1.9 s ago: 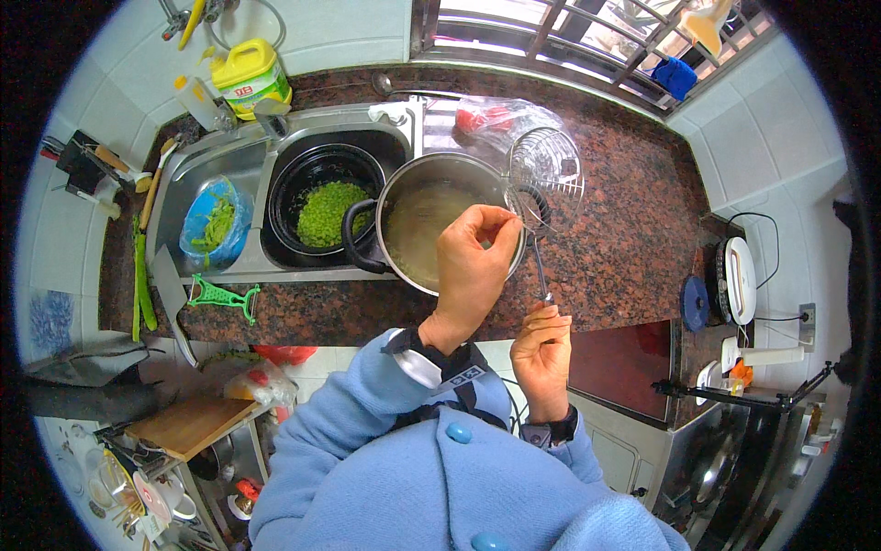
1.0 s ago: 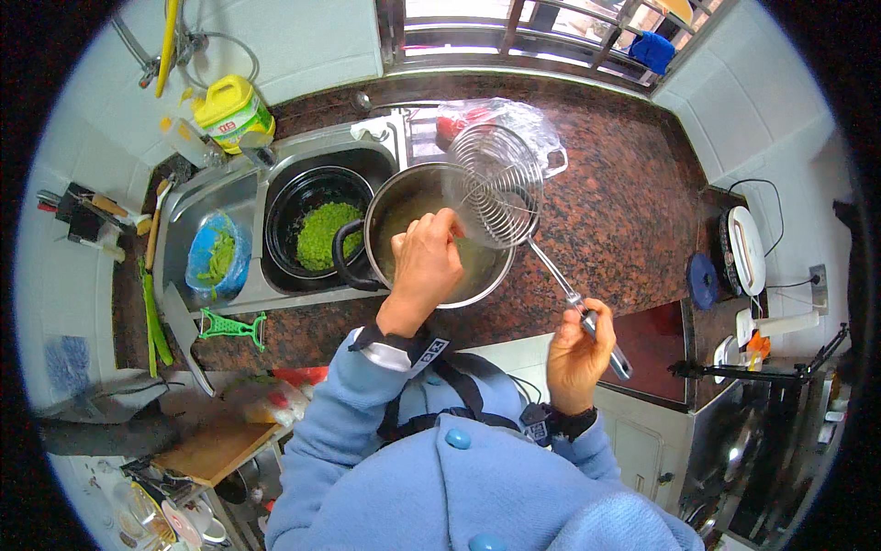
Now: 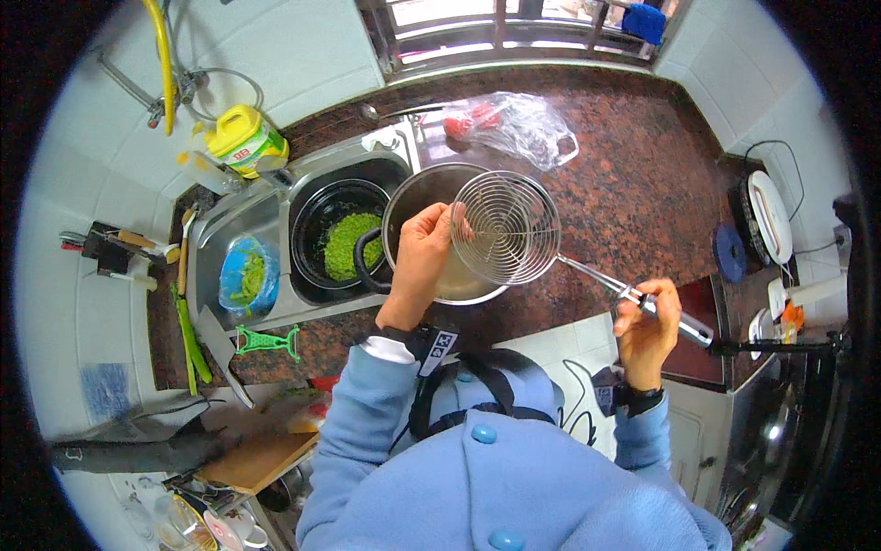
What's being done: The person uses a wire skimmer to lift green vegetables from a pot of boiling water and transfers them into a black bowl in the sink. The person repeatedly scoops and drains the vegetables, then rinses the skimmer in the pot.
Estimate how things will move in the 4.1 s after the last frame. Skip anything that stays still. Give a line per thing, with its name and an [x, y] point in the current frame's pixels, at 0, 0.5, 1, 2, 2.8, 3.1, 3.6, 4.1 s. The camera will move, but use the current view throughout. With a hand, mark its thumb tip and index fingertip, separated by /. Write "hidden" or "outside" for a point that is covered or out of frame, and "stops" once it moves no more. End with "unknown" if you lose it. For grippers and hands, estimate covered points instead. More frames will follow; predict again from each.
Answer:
steel wire skimmer: [507, 229] [503, 273] [511, 268] [517, 251] stops
left hand: [455, 208]/[468, 221] [509, 253]/[501, 250] [474, 232]/[476, 227] [469, 221]/[475, 223] [449, 212]/[462, 217] [465, 229]/[475, 221] [459, 220]/[466, 219] [469, 229]/[472, 222]
right hand: [671, 295]/[644, 288] [672, 278]/[644, 280] [678, 275]/[650, 278] [681, 272]/[655, 273] [691, 273]/[664, 275] [698, 269]/[669, 272] stops

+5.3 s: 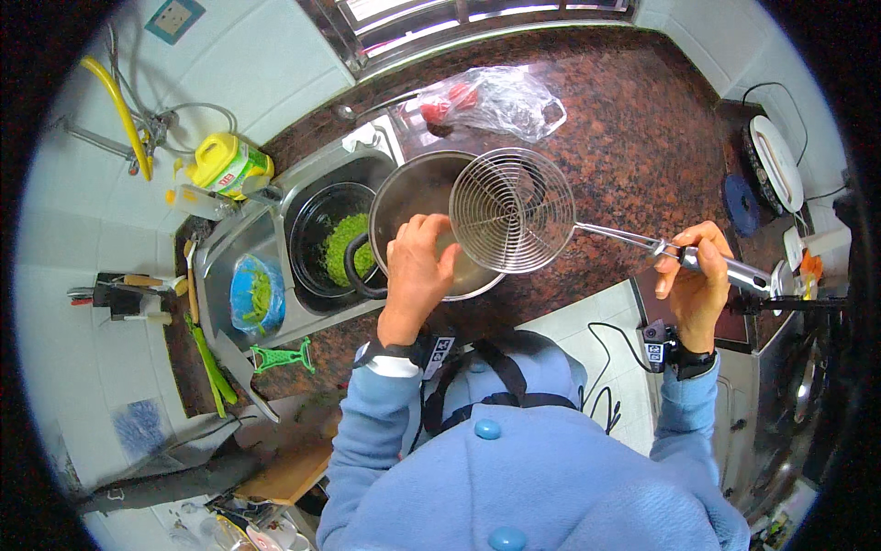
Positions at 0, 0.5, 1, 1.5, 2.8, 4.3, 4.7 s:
steel wire skimmer: [515, 212] [505, 201] [523, 187] [551, 176] [503, 186] [500, 187] [497, 191]
left hand: [453, 243]/[447, 227] [434, 233]/[439, 226] [436, 214]/[442, 220] [438, 246]/[458, 217] [458, 220]/[462, 214] [448, 217]/[448, 216] [459, 219]/[453, 210]
right hand: [706, 240]/[679, 238] [676, 228]/[654, 224] [698, 230]/[674, 223] [725, 243]/[700, 231] [704, 248]/[676, 241] [698, 255]/[671, 247] [693, 259]/[671, 254]

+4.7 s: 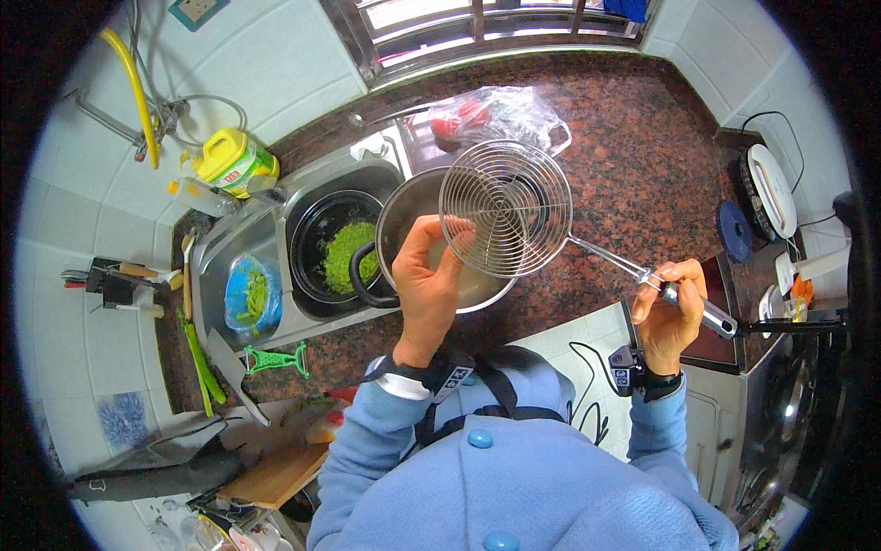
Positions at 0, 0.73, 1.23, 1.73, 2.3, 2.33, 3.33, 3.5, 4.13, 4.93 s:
steel wire skimmer: [507, 209] [512, 220] [508, 224] [510, 224] [468, 240] [465, 241] [480, 224] [479, 225] [479, 240] [477, 235]
left hand: [470, 234]/[464, 225] [466, 233]/[465, 231] [479, 236]/[472, 228] [452, 239]/[450, 243] [399, 231]/[401, 230] [399, 232]/[401, 232] [412, 228]/[411, 228] [417, 223]/[423, 220] [382, 215]/[389, 205] [381, 221]/[384, 207]
right hand: [688, 282]/[668, 276] [693, 289]/[669, 280] [688, 290]/[664, 283] [680, 284]/[657, 279] [592, 237]/[578, 242] [584, 236]/[570, 241] [619, 259]/[605, 254] [633, 266]/[617, 260] [617, 240]/[600, 243] [613, 227]/[596, 231]

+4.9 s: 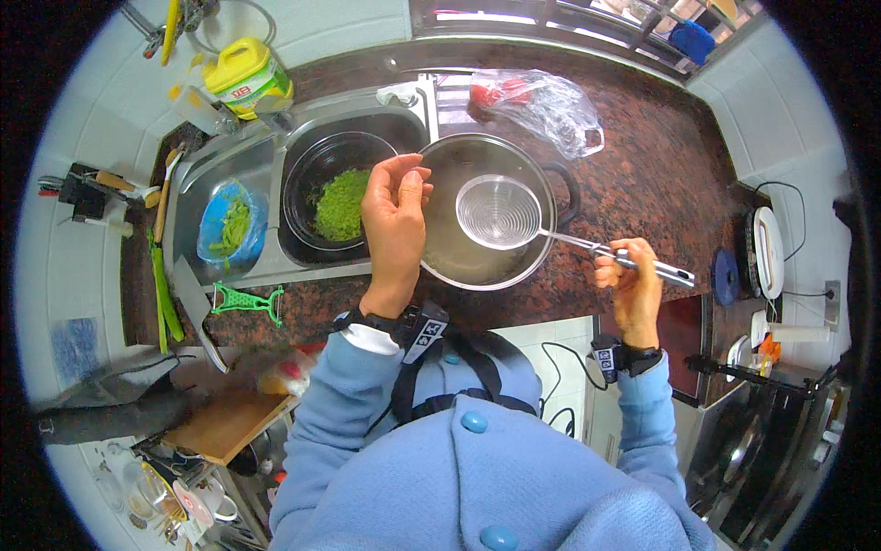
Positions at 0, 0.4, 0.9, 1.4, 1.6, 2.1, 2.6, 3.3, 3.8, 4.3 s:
steel wire skimmer: [501, 212] [526, 206] [506, 230] [514, 227] [516, 211] [505, 204] [506, 202] [532, 178] [510, 204] [513, 202]
left hand: [414, 172]/[420, 157] [443, 179]/[450, 168] [487, 200]/[500, 189] [499, 204]/[496, 204] [493, 216]/[485, 213] [506, 217]/[505, 198] [514, 220]/[508, 197] [473, 220]/[469, 213] [486, 198]/[491, 193] [496, 204]/[495, 195]
right hand: [637, 243]/[619, 242] [673, 269]/[653, 265] [668, 278]/[646, 275] [662, 277]/[640, 277] [665, 280]/[642, 277] [650, 280]/[629, 277] [643, 282]/[623, 278] [661, 292]/[642, 281] [664, 308]/[642, 296] [665, 303]/[643, 293]

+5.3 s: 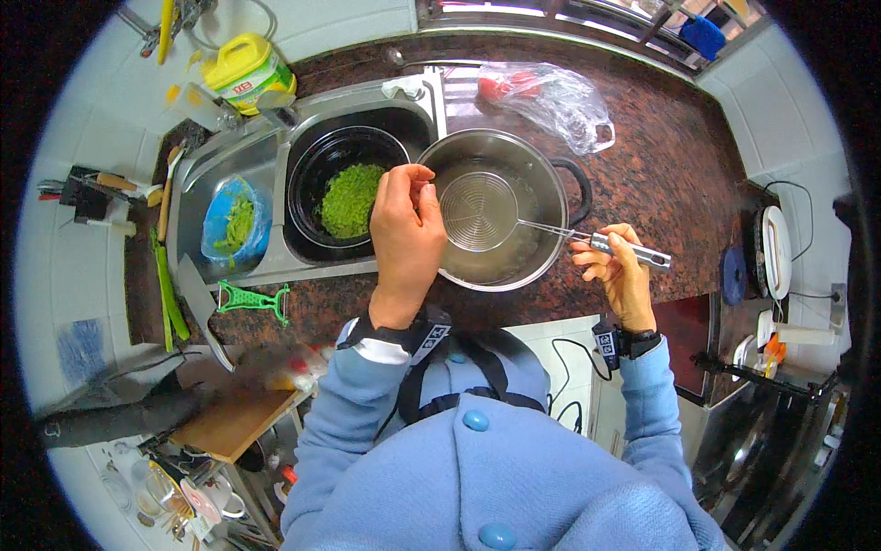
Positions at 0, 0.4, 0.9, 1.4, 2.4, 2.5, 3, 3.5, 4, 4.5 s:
steel wire skimmer: [480, 212] [483, 209] [491, 203] [522, 198] [517, 222] [517, 222] [517, 221] [526, 224] [521, 232] [522, 233]
left hand: [430, 187]/[428, 176] [430, 189]/[429, 176] [433, 184]/[433, 170] [444, 179]/[447, 174] [494, 184]/[504, 180] [495, 186]/[503, 181] [502, 194]/[507, 188] [517, 197]/[518, 187] [511, 191]/[520, 186] [504, 210]/[494, 193]
right hand: [615, 235]/[604, 229] [614, 224]/[604, 222] [626, 227]/[617, 227] [671, 277]/[659, 274] [679, 274]/[667, 274] [678, 274]/[666, 273] [677, 273]/[663, 272] [674, 273]/[660, 273] [670, 277]/[656, 276] [674, 281]/[660, 281]

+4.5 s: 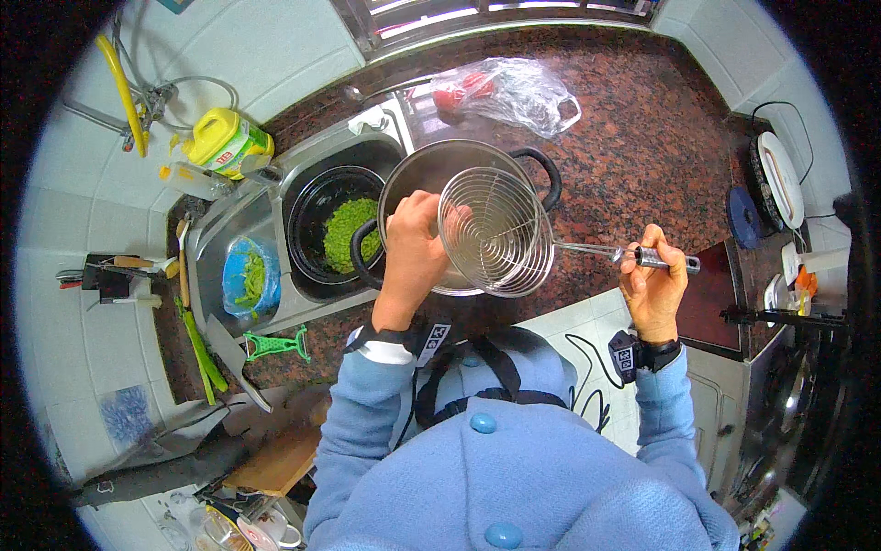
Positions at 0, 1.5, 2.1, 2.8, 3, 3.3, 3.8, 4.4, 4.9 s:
steel wire skimmer: [498, 231] [497, 199] [488, 214] [492, 206] [491, 208] [501, 194] [514, 160] [484, 182] [457, 223]
left hand: [468, 215]/[457, 200] [464, 230]/[470, 211] [476, 224]/[478, 213] [482, 230]/[482, 220] [468, 224]/[469, 221] [456, 238]/[452, 229] [451, 221]/[450, 229] [422, 232]/[427, 233] [405, 239]/[406, 241]
right hand: [665, 240]/[651, 243] [663, 232]/[649, 232] [655, 236]/[639, 235] [658, 240]/[643, 241] [660, 244]/[645, 243] [668, 245]/[653, 242] [672, 277]/[665, 257] [644, 234]/[627, 225] [584, 189]/[576, 194]

